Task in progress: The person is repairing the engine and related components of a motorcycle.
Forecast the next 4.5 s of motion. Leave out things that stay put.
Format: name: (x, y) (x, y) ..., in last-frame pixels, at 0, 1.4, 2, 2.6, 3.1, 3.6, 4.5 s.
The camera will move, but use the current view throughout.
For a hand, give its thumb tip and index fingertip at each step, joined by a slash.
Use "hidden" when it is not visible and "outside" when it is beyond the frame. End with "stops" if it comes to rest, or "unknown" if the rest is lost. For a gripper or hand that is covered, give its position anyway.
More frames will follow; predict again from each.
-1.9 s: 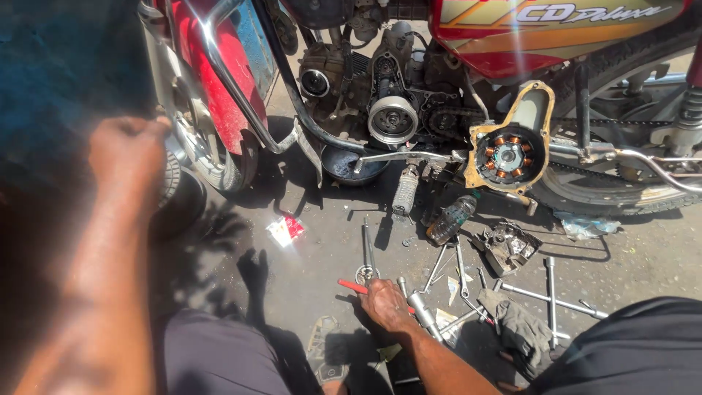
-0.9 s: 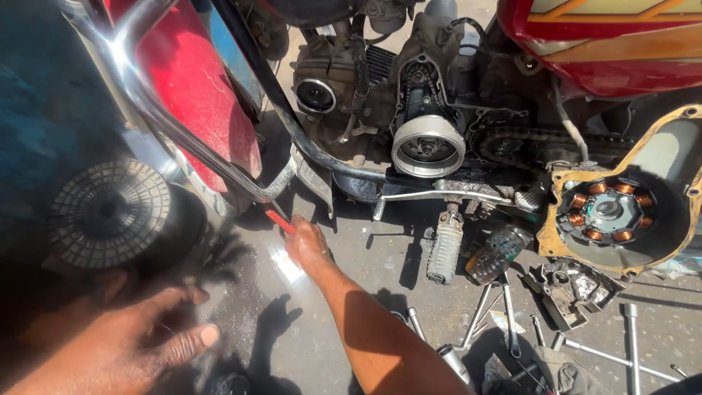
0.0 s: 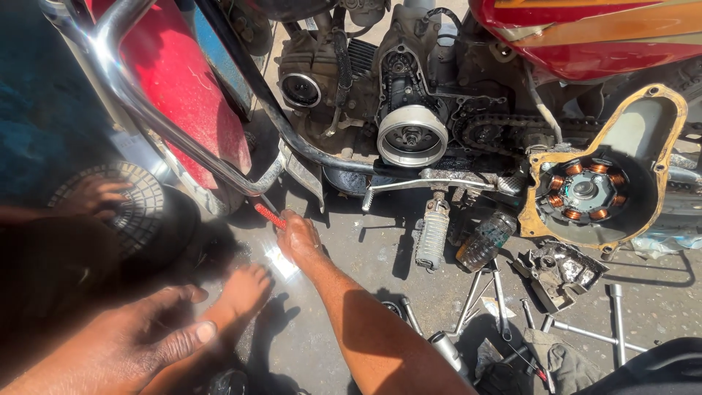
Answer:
red-handled T-wrench: (270, 213) (330, 305) (342, 314) stops
left hand: (207, 329)/(204, 302) outside/(3, 360) (307, 308)/(316, 315) (337, 373)/(345, 370) unknown
right hand: (281, 232)/(284, 213) (334, 352)/(335, 334) (410, 317)/(417, 313) (333, 320)/(330, 348) (358, 367)/(355, 372) (370, 322)/(371, 321) (422, 235)/(424, 219)

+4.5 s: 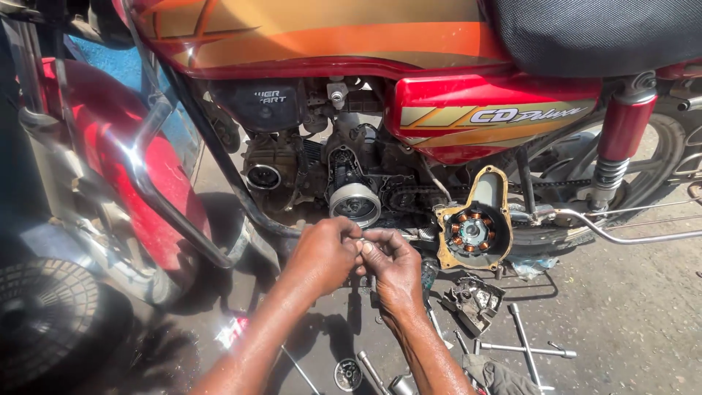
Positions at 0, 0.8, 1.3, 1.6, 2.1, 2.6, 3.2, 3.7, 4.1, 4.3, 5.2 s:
thin metal pick tool: hidden hidden hidden hidden hidden hidden hidden hidden hidden (379, 215) (362, 180)
left hand: (356, 245)/(352, 242) (347, 190)/(346, 193) (341, 175)/(346, 173) (341, 167)/(340, 173) (342, 164)/(336, 169) (347, 163)/(352, 169) (340, 163)/(341, 165) (340, 170)/(343, 169) (345, 172)/(348, 172) (345, 174)/(348, 177) (351, 178)/(354, 180)
right hand: (364, 244)/(364, 237) (353, 201)/(353, 193) (350, 173)/(352, 169) (353, 166)/(353, 167) (355, 166)/(355, 167) (359, 165)/(360, 166) (429, 379)/(431, 370) (450, 384)/(455, 377) (402, 357)/(399, 360) (378, 229)/(375, 219) (364, 197)/(368, 184)

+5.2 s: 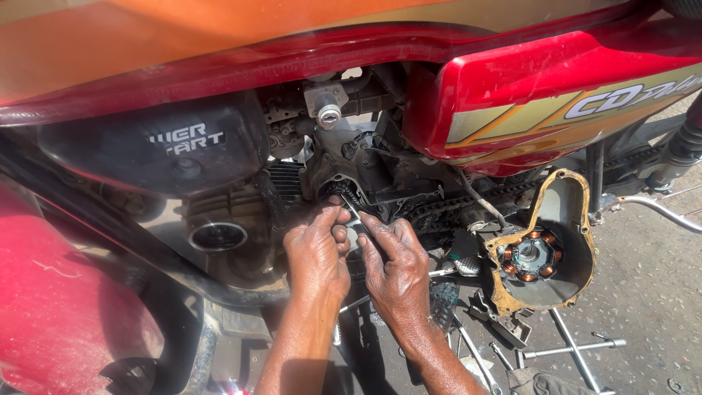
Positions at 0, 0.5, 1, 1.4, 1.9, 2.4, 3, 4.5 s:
thin metal pick tool: (354, 213) (355, 212) (353, 209) (354, 207) (352, 207) (349, 207) (347, 204) (337, 200)
left hand: (333, 208)/(338, 208) (340, 208)/(347, 208) (332, 207)/(323, 210) (328, 210)/(312, 202) (335, 203)/(329, 215) (330, 211)/(338, 205) stops
right hand: (363, 242)/(365, 217) (364, 243)/(365, 217) (362, 241)/(363, 214) (361, 240)/(362, 212) (361, 239)/(363, 210) (362, 236)/(359, 206) (360, 234)/(357, 205) (352, 219)/(348, 203)

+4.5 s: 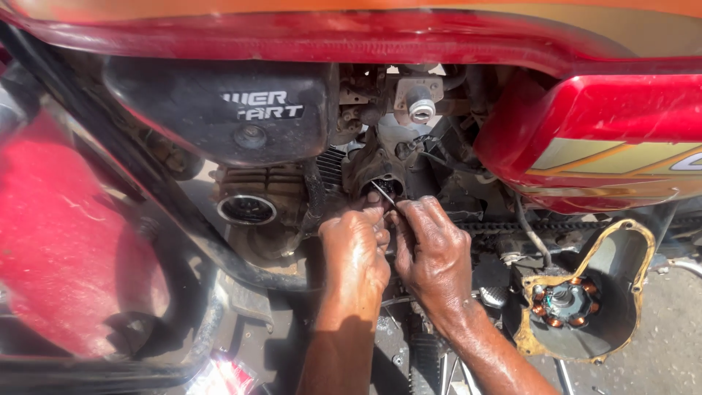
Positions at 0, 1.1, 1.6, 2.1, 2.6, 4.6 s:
left hand: (374, 205)/(374, 203) (317, 201)/(323, 199) (268, 289)/(274, 278) outside outside outside
right hand: (397, 217)/(397, 200) (366, 388)/(365, 355) unknown

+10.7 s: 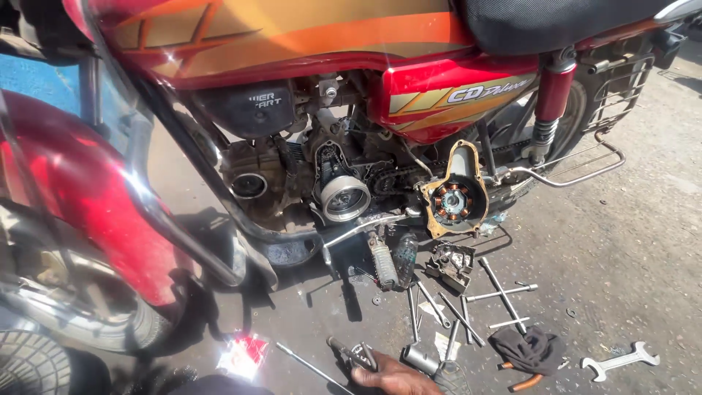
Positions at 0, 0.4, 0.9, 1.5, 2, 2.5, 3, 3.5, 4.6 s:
steel socket wrench with sliding T-handle: (353, 355) (360, 360) (375, 259) (355, 261) (348, 264) stops
left hand: (127, 369)/(133, 366) (249, 223)/(253, 224) (341, 226)/(346, 224) (339, 227)/(338, 216) (317, 197)/(302, 223) (334, 192)/(330, 210) (320, 192)/(322, 212) (304, 195)/(327, 208) (316, 193)/(308, 216)
right hand: (358, 367)/(360, 358) (374, 356)/(373, 354) (389, 290)/(391, 270) (377, 313)/(362, 268) (355, 307)/(353, 269) (354, 302)/(359, 274) (356, 303)/(357, 271) (362, 307)/(357, 270) (364, 309)/(353, 271)

